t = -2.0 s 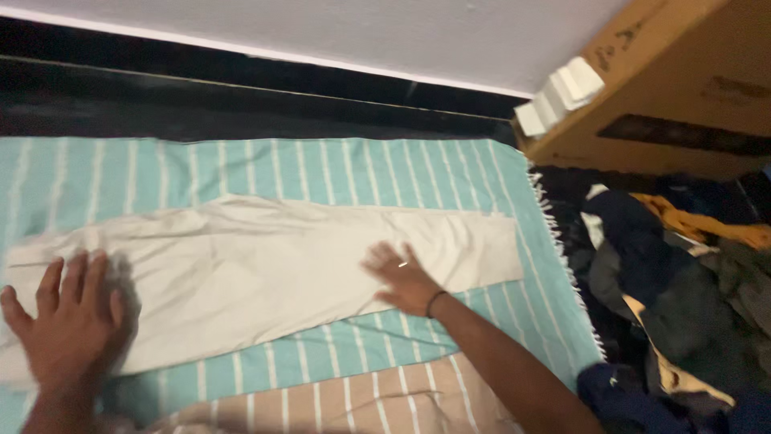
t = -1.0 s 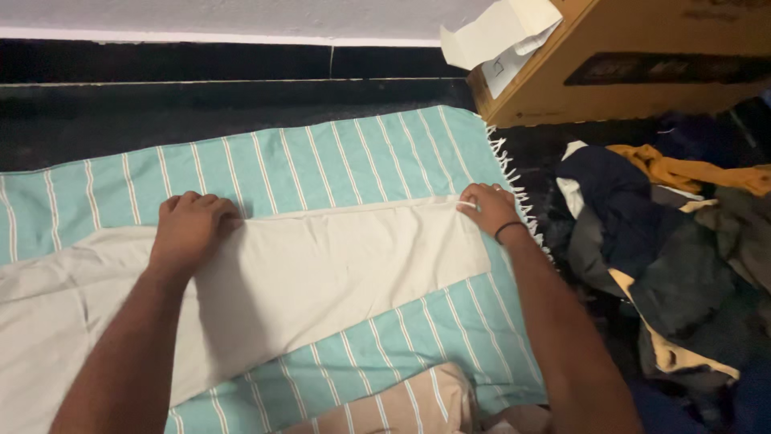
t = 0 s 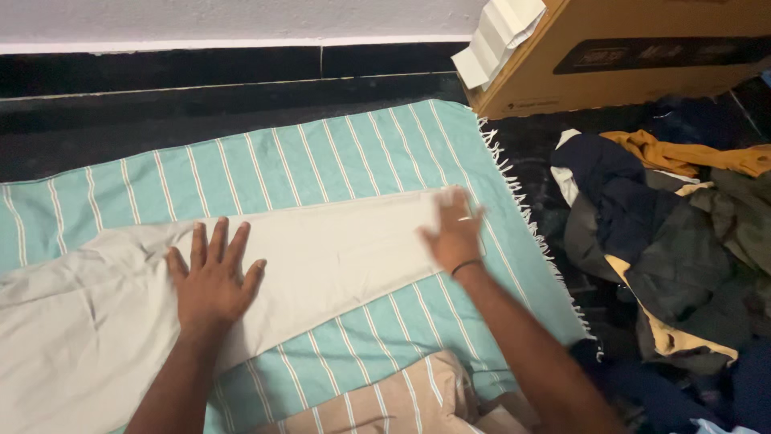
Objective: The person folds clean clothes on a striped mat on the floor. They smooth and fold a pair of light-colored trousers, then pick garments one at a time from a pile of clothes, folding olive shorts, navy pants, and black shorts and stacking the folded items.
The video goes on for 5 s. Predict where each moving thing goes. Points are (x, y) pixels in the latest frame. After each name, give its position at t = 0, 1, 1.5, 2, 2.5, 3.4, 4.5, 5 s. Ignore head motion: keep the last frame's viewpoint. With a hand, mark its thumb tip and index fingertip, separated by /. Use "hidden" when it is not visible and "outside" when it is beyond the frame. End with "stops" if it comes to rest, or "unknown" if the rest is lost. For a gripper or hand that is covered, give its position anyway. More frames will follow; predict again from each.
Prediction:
light beige trousers: (223, 295) (179, 307) (136, 331) (83, 360) (85, 352) (94, 335) (118, 317) (110, 340)
left hand: (261, 265)/(243, 226) (331, 221)/(299, 194) (289, 237)/(305, 215) (207, 321)/(167, 280) (184, 343)/(151, 282) (222, 312)/(197, 276) (235, 355)/(216, 308) (223, 383)/(197, 338)
right hand: (418, 233)/(435, 194) (433, 198)/(442, 190) (389, 185)/(389, 168) (244, 338)/(236, 314) (267, 296)/(271, 253) (305, 211)/(276, 218) (315, 277)/(339, 245) (320, 279)/(333, 277)

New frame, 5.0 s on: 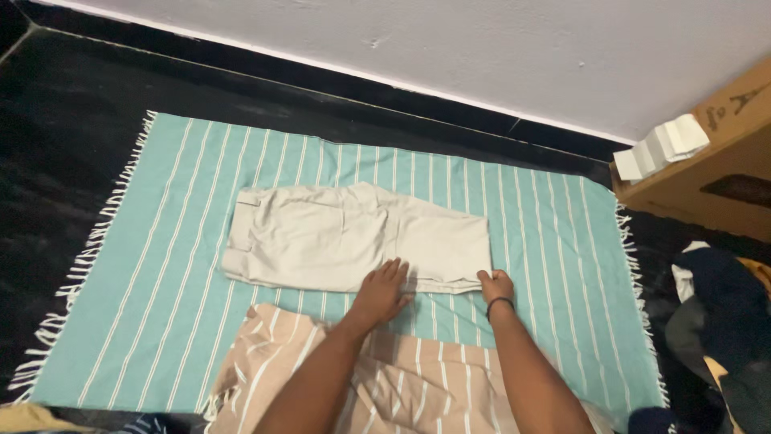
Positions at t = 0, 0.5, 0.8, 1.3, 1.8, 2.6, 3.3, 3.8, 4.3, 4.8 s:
light beige trousers: (359, 241) (315, 225) (299, 231) (290, 222) (295, 232) (430, 198) (434, 275) (428, 278) stops
left hand: (406, 300)/(403, 265) (341, 208)/(356, 201) (249, 232)/(252, 233) (224, 242)/(214, 226) (238, 248)/(206, 250) (352, 231)/(355, 231) (387, 288)/(366, 279) (379, 269)/(384, 246) (357, 263)/(368, 231) (371, 267)/(351, 257)
right hand: (478, 271)/(485, 275) (384, 222)/(388, 215) (259, 277)/(256, 250) (304, 265)/(305, 245) (329, 242)/(338, 240) (502, 215)/(491, 203) (425, 302)/(428, 282) (383, 307)/(381, 290) (372, 320)/(370, 318) (367, 320)/(375, 288)

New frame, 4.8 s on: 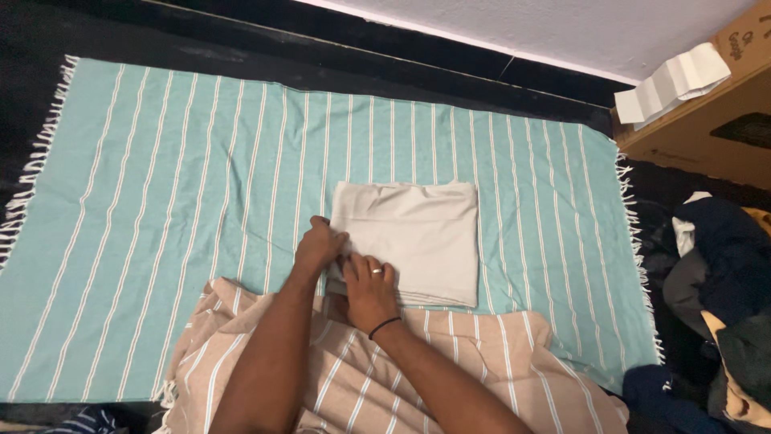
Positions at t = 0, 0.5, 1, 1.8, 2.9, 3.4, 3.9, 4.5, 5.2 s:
light beige trousers: (406, 241) (428, 222) (443, 223) (415, 231) (415, 231) (406, 235) (407, 240) (408, 232) (416, 228)
left hand: (344, 233)/(322, 223) (350, 210)/(350, 193) (390, 200)/(373, 162) (342, 289)/(338, 280) (344, 272)/(335, 271) (335, 280)/(326, 266) (330, 284)/(323, 270) (324, 280)/(316, 271) (340, 269)/(334, 266)
right hand: (341, 293)/(347, 258) (407, 244)/(409, 212) (509, 184)/(504, 161) (457, 286)/(475, 291) (465, 282)/(476, 286) (388, 174)/(399, 158) (392, 151)/(400, 154) (378, 242)/(381, 206) (462, 287)/(479, 288)

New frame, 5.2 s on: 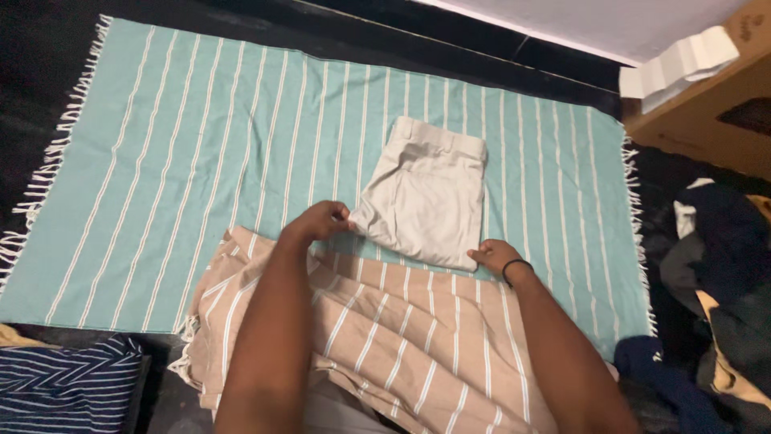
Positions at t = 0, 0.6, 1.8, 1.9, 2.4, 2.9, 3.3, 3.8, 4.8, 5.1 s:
left hand: (352, 228)/(346, 225) (350, 241)/(344, 232) (352, 234)/(338, 222) (349, 236)/(337, 224) (354, 225)/(345, 224) (355, 214)/(343, 214) (337, 209)/(338, 209) (405, 231)/(388, 190) (416, 234)/(409, 192) (415, 234)/(409, 193)
right hand: (466, 253)/(482, 256) (474, 261)/(486, 263) (387, 217)/(397, 182) (381, 200)/(392, 165) (410, 152)/(416, 133) (392, 128)/(393, 128) (395, 212)/(394, 193) (443, 212)/(464, 188) (435, 215)/(445, 184) (479, 211)/(497, 198)

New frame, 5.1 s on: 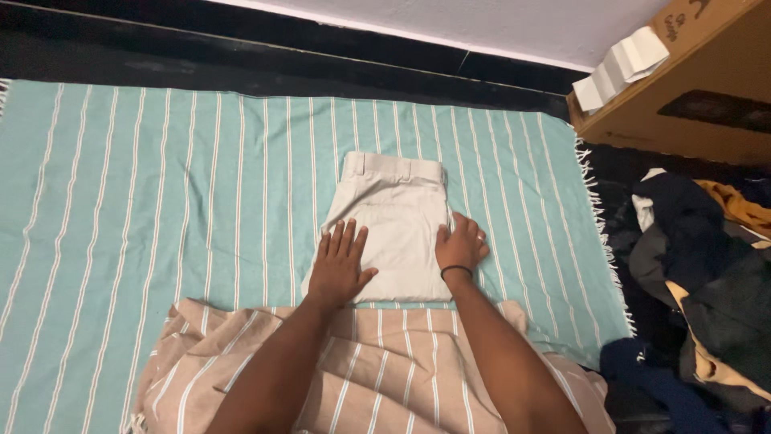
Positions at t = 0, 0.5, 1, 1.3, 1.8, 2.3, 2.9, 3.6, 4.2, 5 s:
light beige trousers: (385, 229) (388, 223) (393, 217) (413, 167) (438, 197) (353, 368) outside outside outside outside
left hand: (376, 268)/(363, 226) (391, 298)/(401, 253) (387, 278)/(399, 233) (418, 159)/(405, 161) (363, 117)/(374, 137) (179, 259)/(265, 239) outside outside outside outside
right hand: (440, 230)/(456, 215) (428, 259)/(440, 259) (436, 225)/(432, 221) (457, 210)/(448, 211) (432, 204)/(402, 191) (458, 220)/(434, 201) (324, 334)/(319, 319) outside outside outside

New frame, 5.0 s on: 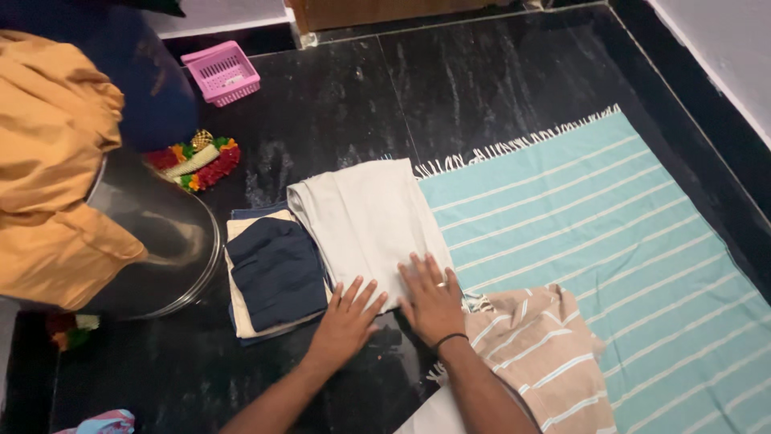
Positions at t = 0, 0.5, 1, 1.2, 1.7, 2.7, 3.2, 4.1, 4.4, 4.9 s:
left hand: (372, 327)/(384, 294) (379, 318)/(380, 278) (384, 321)/(384, 282) (401, 321)/(409, 288) outside outside outside outside outside outside
right hand: (405, 298)/(413, 264) (413, 308)/(417, 269) (429, 321)/(431, 295) outside/(536, 426) outside outside outside outside outside outside

